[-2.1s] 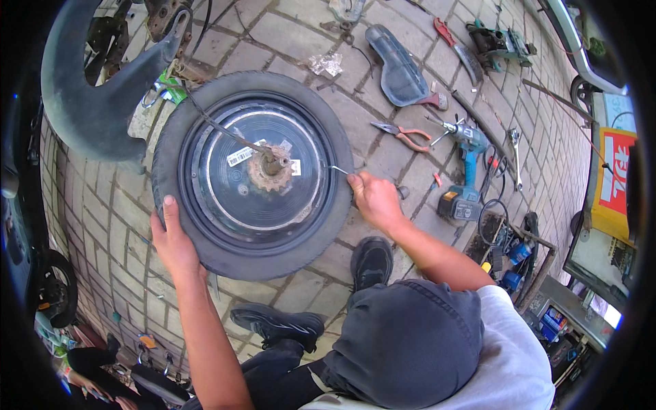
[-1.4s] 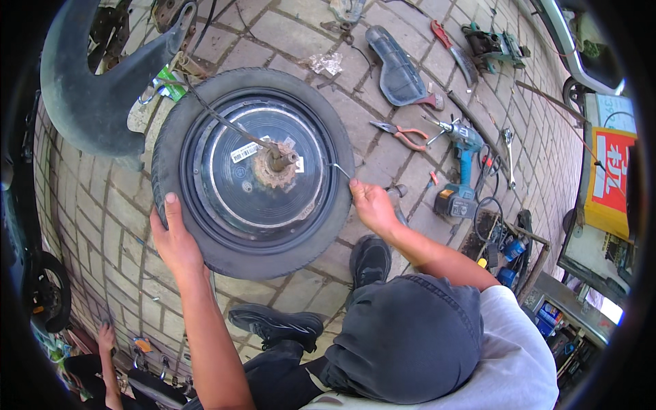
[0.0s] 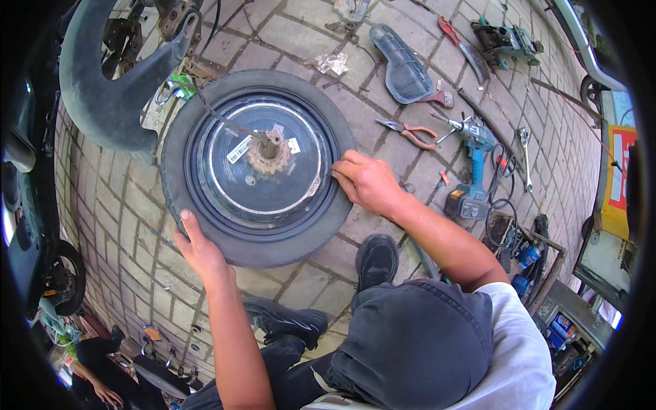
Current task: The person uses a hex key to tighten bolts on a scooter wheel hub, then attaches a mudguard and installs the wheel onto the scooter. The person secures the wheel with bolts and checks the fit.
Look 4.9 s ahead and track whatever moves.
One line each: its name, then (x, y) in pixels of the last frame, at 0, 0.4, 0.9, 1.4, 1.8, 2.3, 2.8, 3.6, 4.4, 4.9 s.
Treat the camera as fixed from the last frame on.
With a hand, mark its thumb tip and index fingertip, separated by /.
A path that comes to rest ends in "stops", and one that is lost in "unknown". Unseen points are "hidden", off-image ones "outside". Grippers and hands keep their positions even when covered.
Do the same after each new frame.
silver hex key: (334, 171) (331, 173) (333, 175) (350, 159) (349, 168) (351, 168) (355, 173) (337, 159) (331, 195) (341, 195)
left hand: (180, 212)/(185, 212) (182, 211)/(186, 212) (175, 153)/(174, 160) (181, 184)/(172, 196) (182, 185)/(178, 190) (184, 185)/(179, 190) (184, 187)/(178, 191) (180, 176)/(180, 181) stops
right hand: (339, 177)/(337, 172) (336, 179)/(344, 180) (336, 184)/(342, 182) (359, 158)/(370, 162) (356, 173)/(364, 188) (357, 174)/(363, 190) (364, 186)/(370, 200) (341, 164)/(343, 160) (342, 200)/(338, 193) (348, 201)/(356, 197)

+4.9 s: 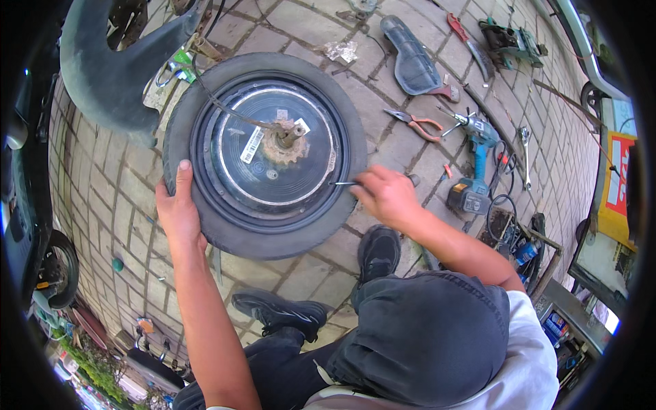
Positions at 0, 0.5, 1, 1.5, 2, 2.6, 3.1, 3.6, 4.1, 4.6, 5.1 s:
silver hex key: (347, 183) (352, 190) (352, 201) (343, 188) (380, 181) (369, 134) (345, 180) (336, 186) (335, 179) (342, 184) (352, 186)
left hand: (182, 160)/(178, 169) (184, 162)/(183, 168) (187, 168)/(182, 173) (186, 159)/(185, 166) (180, 162)/(176, 170) (188, 193)/(184, 195) (174, 161)/(174, 165) (176, 166)/(175, 167) stops
right hand: (355, 189)/(363, 186) (363, 197)/(372, 212) (355, 212)/(351, 234) (343, 200)/(349, 191) (375, 175)/(374, 185) (364, 118)/(360, 127) (351, 196)/(349, 180) (345, 194)/(341, 184) (345, 184)/(340, 176) (346, 192)/(349, 183) (362, 190)/(376, 202)

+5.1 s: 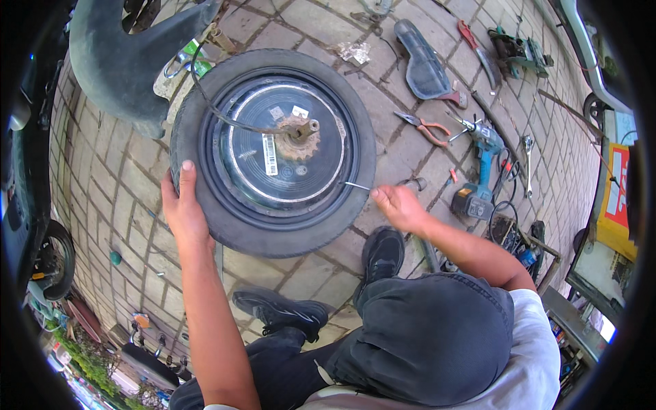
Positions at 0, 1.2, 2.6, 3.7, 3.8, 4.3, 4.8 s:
silver hex key: (360, 187) (352, 191) (349, 185) (347, 181) (345, 181) (354, 180) (359, 184)
right hand: (370, 191)/(383, 204) (355, 204)/(366, 203) (359, 194)/(361, 187) (369, 178)/(357, 173) (366, 179)/(356, 173) (365, 176)/(382, 161) (366, 187)/(388, 185)

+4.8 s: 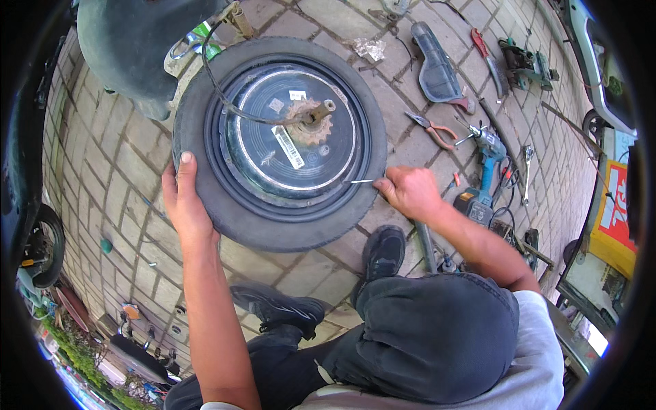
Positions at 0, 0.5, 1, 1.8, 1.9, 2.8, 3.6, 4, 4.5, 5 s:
silver hex key: (365, 181) (363, 192) (360, 194) (321, 204) (320, 203) (315, 206) (333, 226) (323, 236) (307, 239) (309, 245)
right hand: (373, 185)/(393, 184) (375, 193)/(386, 211) (370, 203)/(381, 211) (329, 213)/(329, 206) (327, 213)/(328, 206) (326, 214)/(334, 210) (339, 256)/(355, 259) (315, 272)/(328, 284) (284, 272)/(292, 292) (300, 244)/(324, 257)

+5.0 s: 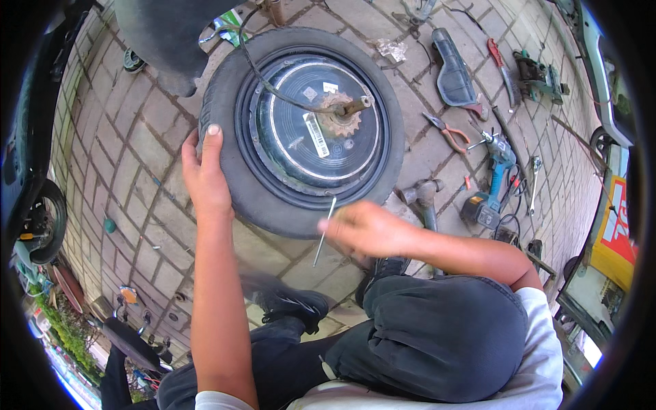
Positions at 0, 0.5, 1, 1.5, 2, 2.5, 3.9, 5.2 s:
silver hex key: (325, 231) (313, 186) (268, 191) stops
left hand: (211, 127)/(205, 127) (302, 203)/(287, 191) (271, 208)/(262, 202) (278, 205)/(272, 206) (279, 206)/(270, 212) (283, 205)/(275, 222) (265, 210)/(246, 217) (246, 195)/(224, 174)
right hand: (317, 229)/(338, 245) (315, 193)/(329, 210) (353, 186)/(351, 201) (346, 190)/(347, 203) (345, 188)/(348, 203) (341, 191)/(341, 199) (340, 190)/(342, 197) (302, 199)/(296, 149)

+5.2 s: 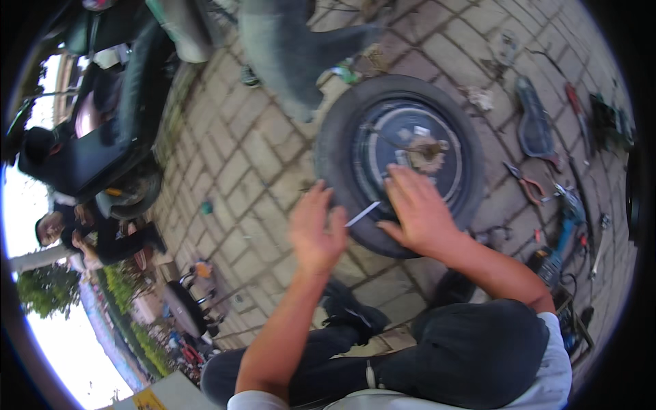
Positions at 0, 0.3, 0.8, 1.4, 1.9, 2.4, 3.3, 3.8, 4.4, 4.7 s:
silver hex key: (362, 214) (353, 206) (352, 195) (368, 200) (363, 203) (362, 203) (349, 219) (349, 219) (344, 213) (351, 209)
left hand: (343, 211)/(329, 191) (333, 181)/(319, 159) (346, 157)/(337, 129) (357, 203)/(365, 195) (360, 212)/(360, 206) (359, 210)/(357, 205) (309, 207)/(306, 189) (300, 207)/(306, 188) (281, 191)/(296, 181) (310, 178)/(305, 167)
right hand: (388, 225)/(391, 182) (397, 212)/(391, 184) (399, 213)/(391, 187) (398, 207)/(392, 184) (396, 206)/(389, 184) (394, 208)/(389, 184) (392, 212)/(388, 182) (387, 208)/(378, 181) stops

